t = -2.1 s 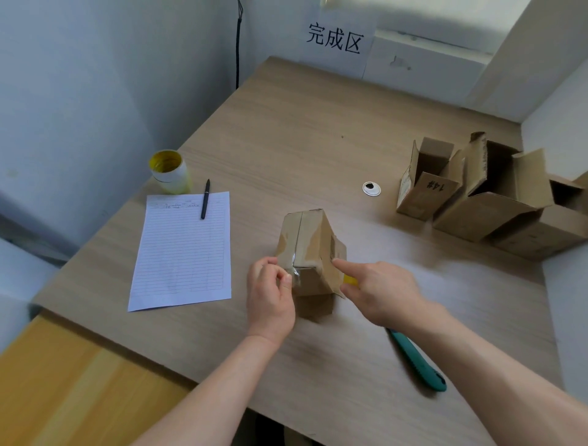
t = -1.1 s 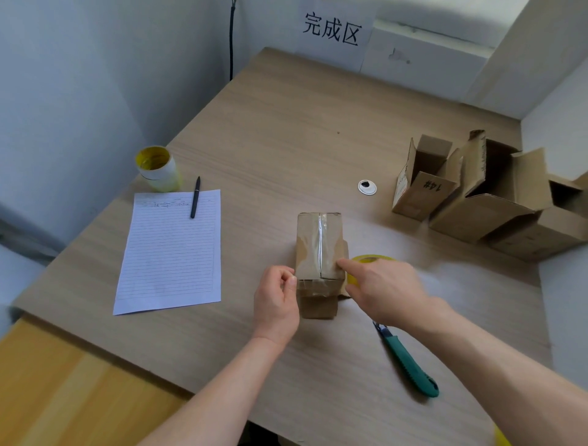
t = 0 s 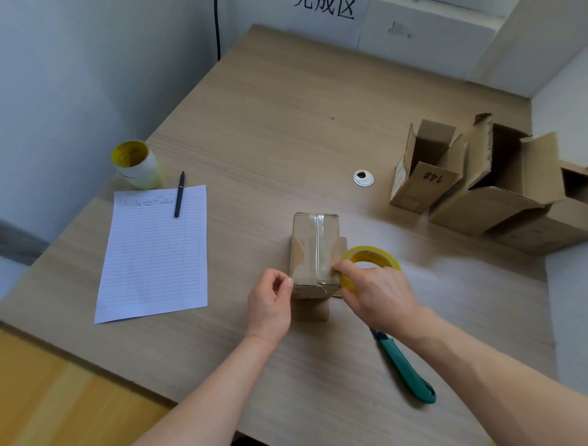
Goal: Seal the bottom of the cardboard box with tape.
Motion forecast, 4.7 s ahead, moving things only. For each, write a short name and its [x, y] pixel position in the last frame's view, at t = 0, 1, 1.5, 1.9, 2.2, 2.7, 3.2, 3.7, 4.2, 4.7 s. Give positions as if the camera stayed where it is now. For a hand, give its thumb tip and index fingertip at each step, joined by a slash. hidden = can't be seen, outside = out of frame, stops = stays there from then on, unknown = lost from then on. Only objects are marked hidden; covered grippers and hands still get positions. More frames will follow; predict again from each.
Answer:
small brown cardboard box: [315, 260] [316, 257] [307, 284] [307, 297] stops
yellow tape roll: [370, 269] [360, 284] [364, 269] [369, 263] [372, 271] [374, 269] [372, 271] [373, 270] [355, 279] [367, 266]
green utility knife: [404, 367] [404, 367] [404, 367] [404, 367] [404, 367] [396, 352] [374, 338] [403, 350] [408, 366] [408, 366]
left hand: [287, 280]/[286, 286] [335, 289]/[337, 260] [356, 290]/[351, 259] [365, 288]/[360, 269] [351, 285]/[357, 273] [353, 284]/[358, 271] [353, 284]/[358, 270] [353, 283]/[359, 270] [355, 288]/[355, 267] [338, 282]/[347, 264]
right hand: [339, 283]/[334, 265] [362, 298]/[352, 272] [359, 308]/[373, 291] [358, 293]/[376, 282] [373, 301]/[387, 282] [397, 363]/[391, 344] [372, 344]/[363, 325] [390, 341]/[400, 317] [352, 291]/[349, 258] [350, 294]/[349, 291]

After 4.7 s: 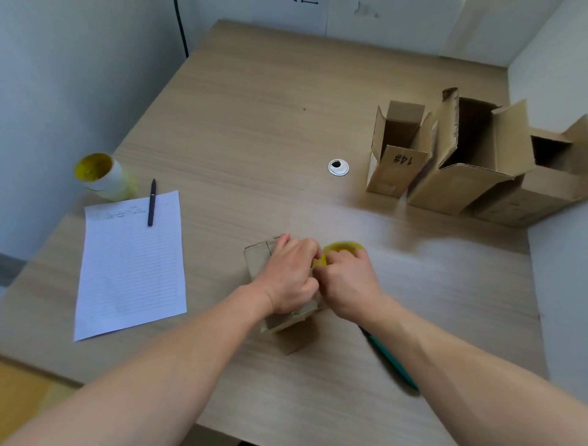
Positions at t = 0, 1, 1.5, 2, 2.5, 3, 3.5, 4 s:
small brown cardboard box: [283, 296] [273, 300] [268, 294] [271, 289] [277, 284] [279, 282] [285, 271] [280, 279]
yellow tape roll: [339, 257] [323, 261] [306, 268] [308, 270] [352, 262] [364, 279] [360, 302] [357, 341]
left hand: [308, 277]/[317, 258] [284, 267]/[286, 256] [236, 283]/[249, 283] [279, 280]/[265, 278] [306, 307]/[274, 258] [283, 280]/[290, 282] [323, 308]/[319, 276] [342, 328]/[338, 333]
right hand: [326, 287]/[325, 284] [324, 266]/[317, 260] [308, 274]/[302, 270] [310, 270]/[308, 270] [353, 258]/[345, 255] [366, 278]/[357, 277] [356, 295]/[344, 293] [348, 337]/[329, 336]

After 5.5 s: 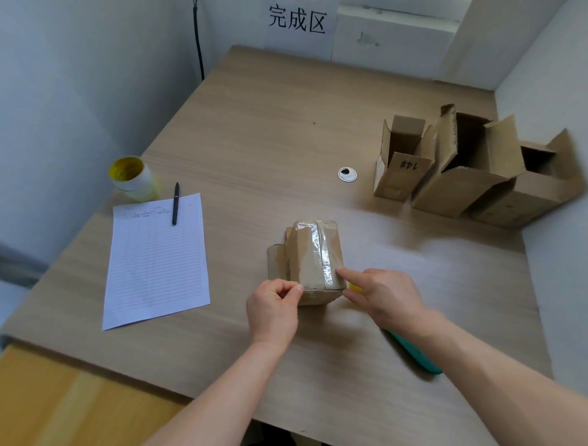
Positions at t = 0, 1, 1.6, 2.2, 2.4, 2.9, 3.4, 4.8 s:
small brown cardboard box: [312, 262] [304, 259] [289, 292] [288, 299] [288, 298] [289, 300] [290, 301] [284, 294]
yellow tape roll: [358, 288] [340, 278] [347, 302] [348, 274] [347, 267] [349, 266] [350, 267] [362, 261]
green utility knife: [413, 350] [413, 350] [413, 350] [413, 350] [397, 332] [376, 337] [373, 331] [402, 341]
left hand: [300, 285]/[301, 290] [306, 300]/[329, 253] [330, 324]/[324, 280] [331, 280]/[339, 272] [334, 278]/[339, 270] [335, 281]/[339, 273] [336, 281]/[341, 273] [335, 323]/[330, 275]
right hand: [342, 286]/[336, 264] [321, 292]/[325, 278] [353, 317]/[345, 301] [353, 293]/[358, 270] [399, 346]/[400, 324] [372, 344]/[364, 333] [370, 336]/[367, 326] [340, 277]/[335, 276]

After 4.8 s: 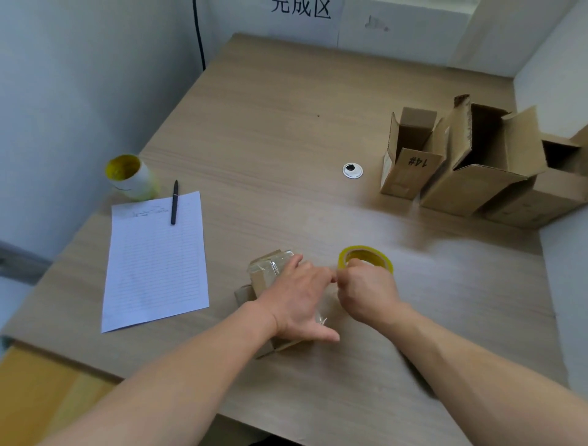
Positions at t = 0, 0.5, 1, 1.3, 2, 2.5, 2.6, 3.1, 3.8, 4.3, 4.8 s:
small brown cardboard box: [280, 302] [280, 301] [264, 299] [263, 300] [267, 294] [275, 294] [277, 293] [269, 288] stops
yellow tape roll: [365, 265] [369, 269] [319, 280] [323, 280] [316, 285] [341, 305] [345, 301] [345, 268] [347, 273] [340, 267] [344, 266]
left hand: [334, 332]/[330, 280] [318, 286]/[330, 275] [277, 308]/[248, 277] [268, 307]/[248, 275] [282, 271]/[262, 238] [282, 269]/[272, 243] [284, 268]/[275, 243] [354, 267]/[349, 256] [352, 262]/[354, 231] [342, 260]/[345, 234] [347, 269]/[351, 240]
right hand: [341, 282]/[336, 280] [359, 272]/[353, 274] [309, 276]/[306, 279] [315, 269]/[312, 277] [302, 277]/[304, 285] [342, 274]/[335, 283] [342, 271]/[338, 280] [345, 240]/[336, 243] [355, 248]/[347, 238] [357, 240]/[359, 249] [360, 243]/[359, 250]

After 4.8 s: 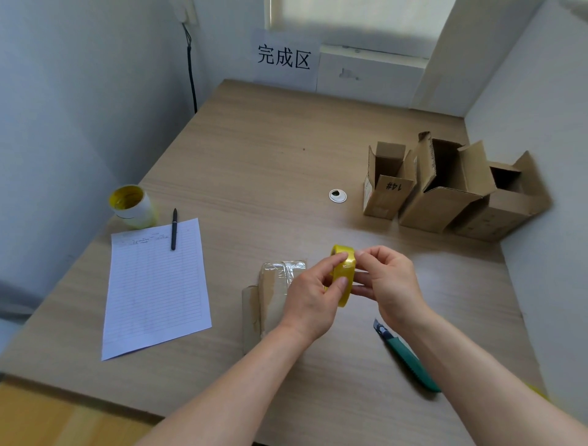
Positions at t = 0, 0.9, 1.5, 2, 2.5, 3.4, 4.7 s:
small brown cardboard box: [277, 299] [292, 301] [291, 310] [300, 313] [301, 314] [299, 310] [299, 317]
yellow tape roll: [343, 274] [376, 296] [399, 342] stops
left hand: [346, 277]/[347, 251] [323, 305]/[295, 263] [294, 306]/[292, 284] [299, 317]/[301, 297] [298, 319]/[302, 298] [299, 312]/[288, 284] [288, 301]/[269, 273]
right hand: [355, 254]/[355, 259] [372, 304]/[382, 296] [327, 308]/[327, 298] [318, 297]/[325, 279] [313, 273]/[309, 282] [316, 300]/[321, 279] [315, 301]/[307, 292]

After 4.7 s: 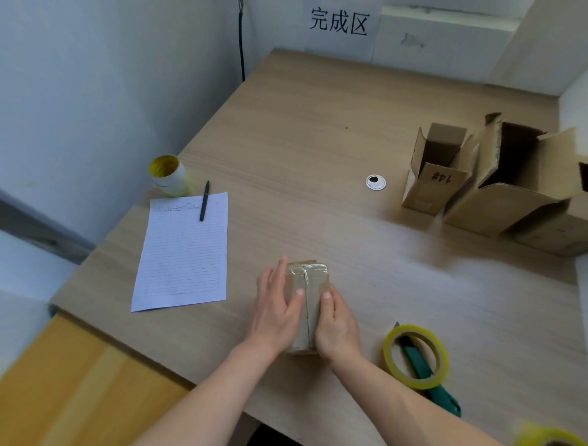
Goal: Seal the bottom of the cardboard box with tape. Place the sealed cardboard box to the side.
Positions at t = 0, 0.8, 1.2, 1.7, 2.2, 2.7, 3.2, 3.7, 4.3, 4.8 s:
small brown cardboard box: [306, 306] [322, 285] [343, 249] [341, 248] [366, 204] [384, 178] [385, 170] [386, 163] [386, 163] hidden
left hand: [298, 289]/[283, 256] [305, 232]/[312, 248] [314, 226]/[320, 229] [318, 236]/[319, 233] [339, 188]/[346, 195] [360, 157]/[367, 163] [364, 152]/[372, 155] [310, 191]/[303, 178] outside unknown
right hand: [327, 292]/[322, 281] [349, 250]/[334, 257] [392, 223]/[370, 242] [366, 237]/[363, 246] [394, 194]/[399, 187] [391, 179]/[402, 167] [400, 179]/[411, 161] [350, 185]/[358, 160] outside unknown

